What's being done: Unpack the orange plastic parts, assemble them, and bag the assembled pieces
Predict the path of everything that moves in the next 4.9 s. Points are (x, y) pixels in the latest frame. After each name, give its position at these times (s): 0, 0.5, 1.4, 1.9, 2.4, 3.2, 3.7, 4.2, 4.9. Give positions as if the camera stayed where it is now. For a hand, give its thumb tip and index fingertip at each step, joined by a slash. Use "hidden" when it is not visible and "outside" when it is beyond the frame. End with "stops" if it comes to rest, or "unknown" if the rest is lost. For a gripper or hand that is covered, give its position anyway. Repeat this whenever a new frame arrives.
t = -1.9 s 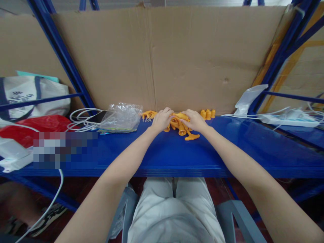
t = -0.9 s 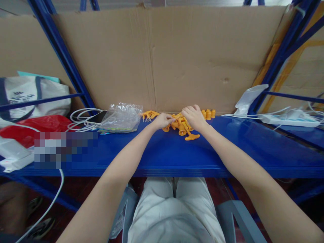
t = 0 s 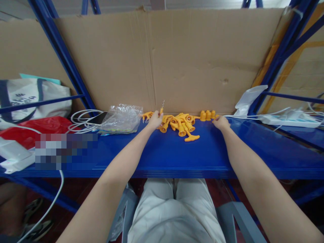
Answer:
orange corkscrew T-handle with metal spiral: (161, 112) (166, 114) (151, 110) (151, 115) (153, 115) (153, 115) (153, 115) (153, 115) hidden
orange corkscrew T-handle with metal spiral: hidden hidden hidden hidden hidden hidden (186, 116) (188, 111) (171, 118)
orange plastic corkscrew sleeve: hidden hidden hidden hidden (190, 118) (190, 118) (193, 120) (199, 112) (181, 116)
left hand: (163, 114)/(162, 115) (167, 117)/(167, 119) (155, 112)/(152, 109) (154, 120)/(154, 116) (152, 121)/(154, 123) (153, 118)/(153, 117) (152, 121)/(152, 121) (153, 121)/(151, 117) (172, 117)/(172, 118)
right hand: (214, 120)/(213, 118) (210, 123)/(210, 120) (209, 121)/(210, 120) (208, 122)/(209, 122) (208, 122)/(209, 122) (194, 123)/(189, 122) (198, 120)/(194, 118) (204, 111)/(199, 109) (186, 115)/(178, 115)

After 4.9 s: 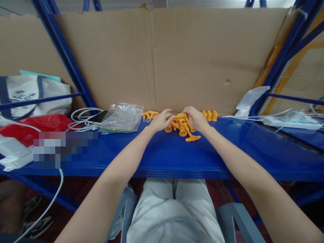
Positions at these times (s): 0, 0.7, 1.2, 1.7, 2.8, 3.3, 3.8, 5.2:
orange corkscrew T-handle with metal spiral: (172, 117) (169, 115) (170, 118) (165, 115) (168, 118) (154, 109) (154, 114) (154, 114)
orange plastic corkscrew sleeve: (182, 116) (183, 115) (181, 112) (205, 106) (206, 118) stops
left hand: (172, 117)/(173, 117) (168, 118)/(171, 117) (170, 118)/(171, 118) (164, 118)/(163, 117) (167, 120)/(167, 121) (155, 114)/(159, 112) (153, 121)/(156, 114) (156, 119)/(154, 119)
right hand: (187, 114)/(179, 115) (182, 117)/(181, 114) (187, 114)/(180, 113) (204, 110)/(206, 106) (201, 125)/(200, 121) unknown

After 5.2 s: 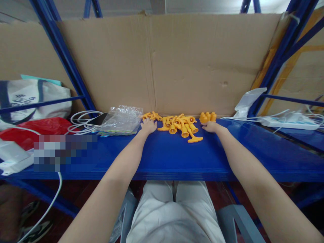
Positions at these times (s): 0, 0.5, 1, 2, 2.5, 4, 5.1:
orange corkscrew T-handle with metal spiral: hidden (181, 117) (181, 117) (181, 117) (180, 117) (166, 115) (170, 113)
orange plastic corkscrew sleeve: (191, 119) (191, 119) (190, 120) (190, 120) (190, 119) (179, 118) (180, 122)
left hand: (156, 121)/(154, 121) (153, 123)/(151, 119) (153, 122)/(152, 120) (154, 123)/(155, 121) (155, 125)/(153, 119) (166, 119)/(169, 114) (167, 118)/(172, 113)
right hand: (199, 127)/(199, 122) (190, 118)/(188, 114) (190, 122)/(188, 119) (190, 121)/(187, 119) (190, 122)/(188, 119) (177, 121)/(174, 119) (175, 124)/(181, 130)

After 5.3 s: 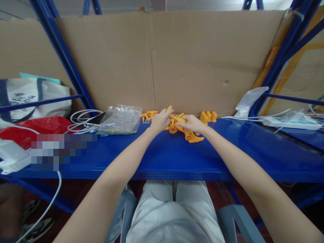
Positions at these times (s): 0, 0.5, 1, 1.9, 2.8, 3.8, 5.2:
orange corkscrew T-handle with metal spiral: (169, 111) (169, 118) (170, 117) (172, 113) (172, 113) (174, 112) (155, 116)
orange plastic corkscrew sleeve: (181, 120) (179, 119) (179, 118) (181, 120) (183, 121) (185, 117) (213, 122)
left hand: (167, 117)/(172, 113) (168, 121)/(172, 118) (170, 119)/(172, 117) (171, 119)/(174, 116) (171, 119)/(175, 115) (172, 116)/(175, 113) (157, 116)/(157, 114)
right hand: (175, 123)/(180, 126) (177, 122)/(180, 119) (180, 119)/(181, 118) (180, 123)/(181, 121) (183, 123)/(182, 123) (183, 119)/(185, 117) (212, 122)/(215, 120)

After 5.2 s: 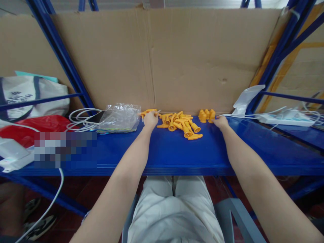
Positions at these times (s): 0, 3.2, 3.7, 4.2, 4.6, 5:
orange corkscrew T-handle with metal spiral: (163, 126) (163, 126) (163, 126) (164, 126) (166, 129) (160, 118)
left hand: (156, 114)/(156, 113) (155, 124)/(155, 118) (158, 118)/(160, 117) (163, 123)/(165, 120) (167, 126)/(167, 119) (162, 122)/(163, 117)

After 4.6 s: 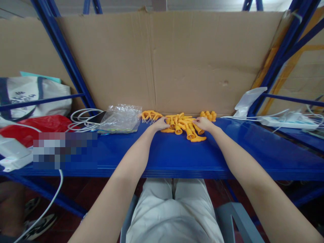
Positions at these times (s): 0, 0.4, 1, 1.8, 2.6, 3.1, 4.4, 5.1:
orange corkscrew T-handle with metal spiral: (167, 130) (161, 120) (171, 115) (173, 119) (169, 115) (166, 119) (159, 118) (164, 119)
orange plastic corkscrew sleeve: (168, 120) (167, 117) (181, 113) (184, 115) (209, 111) (219, 119) (214, 119) (214, 119)
left hand: (168, 128)/(168, 120) (163, 123)/(164, 118) (169, 116)/(175, 114) (173, 119)/(180, 117) (169, 116)/(169, 117) (165, 121)/(166, 121) (157, 119)/(160, 118) (164, 124)/(166, 124)
right hand: (193, 120)/(194, 125) (193, 121)/(194, 124) (185, 111)/(184, 112) (190, 118)/(184, 114) (207, 115)/(208, 111) (214, 123)/(216, 120) (210, 125)/(210, 124) (211, 126)/(210, 124)

